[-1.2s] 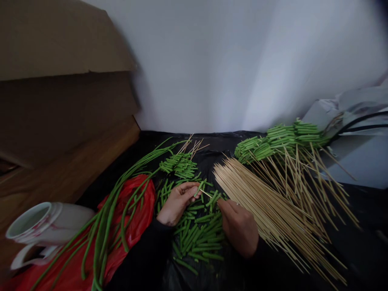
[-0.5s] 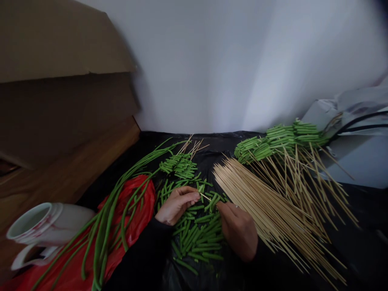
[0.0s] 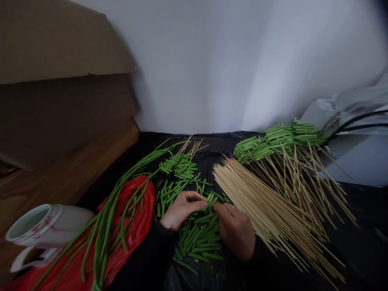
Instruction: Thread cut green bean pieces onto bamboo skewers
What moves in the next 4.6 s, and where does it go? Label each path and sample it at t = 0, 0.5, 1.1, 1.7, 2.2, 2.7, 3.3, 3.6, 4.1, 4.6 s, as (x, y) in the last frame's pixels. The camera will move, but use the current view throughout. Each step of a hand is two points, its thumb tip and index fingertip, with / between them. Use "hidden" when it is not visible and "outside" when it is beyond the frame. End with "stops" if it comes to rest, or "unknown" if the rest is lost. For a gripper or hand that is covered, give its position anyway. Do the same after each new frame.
cut green bean piece: hidden hidden (188, 194) (193, 189) (195, 189) (195, 189) (197, 191) (198, 190) (199, 191) (207, 197)
left hand: (210, 205)/(209, 203) (187, 186)/(188, 186) (188, 195)/(188, 196) (195, 189)/(195, 187) (196, 190)/(196, 188) (196, 190)/(196, 188) (198, 193)/(198, 191) (199, 191)/(199, 190) (200, 192)/(200, 192) (209, 200)/(208, 200)
right hand: (222, 212)/(214, 211) (225, 206)/(218, 204) (225, 207)/(217, 204) (224, 209)/(215, 206) (223, 209)/(215, 205) (224, 210)/(215, 205) (224, 210)/(215, 209) (224, 211)/(215, 207) (224, 210)/(216, 209) (223, 211)/(215, 212)

